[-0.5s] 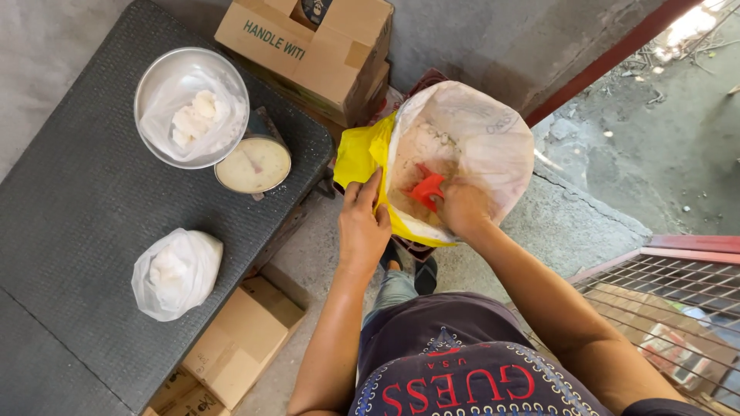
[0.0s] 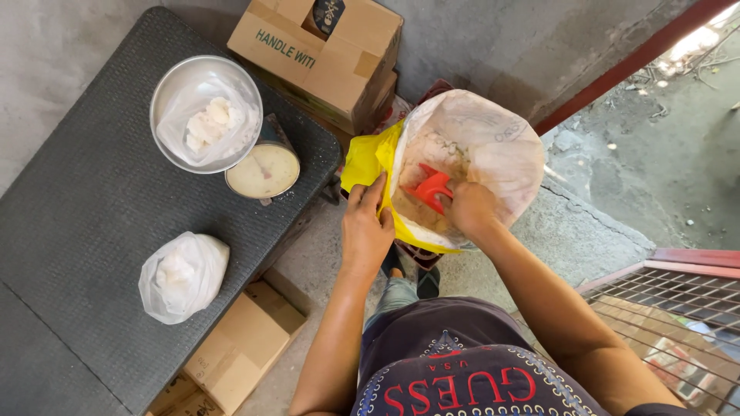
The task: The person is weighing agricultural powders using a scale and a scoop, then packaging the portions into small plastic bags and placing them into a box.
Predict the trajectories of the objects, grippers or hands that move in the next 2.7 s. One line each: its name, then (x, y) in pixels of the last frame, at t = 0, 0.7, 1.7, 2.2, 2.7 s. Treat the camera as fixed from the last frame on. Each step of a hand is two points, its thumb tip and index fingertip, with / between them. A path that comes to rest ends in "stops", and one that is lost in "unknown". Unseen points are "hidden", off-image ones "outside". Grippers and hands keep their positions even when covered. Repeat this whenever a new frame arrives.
red plastic scoop: (432, 188) (475, 201) (179, 116) (154, 110) (265, 128)
left hand: (385, 208)/(383, 173) (375, 208)/(364, 180) (173, 155)/(156, 130) (171, 156)/(149, 125) (169, 143)/(144, 114)
right hand: (438, 199)/(450, 191) (500, 214)/(508, 207) (189, 121)/(187, 98) (168, 99)/(170, 93) (285, 130)/(304, 125)

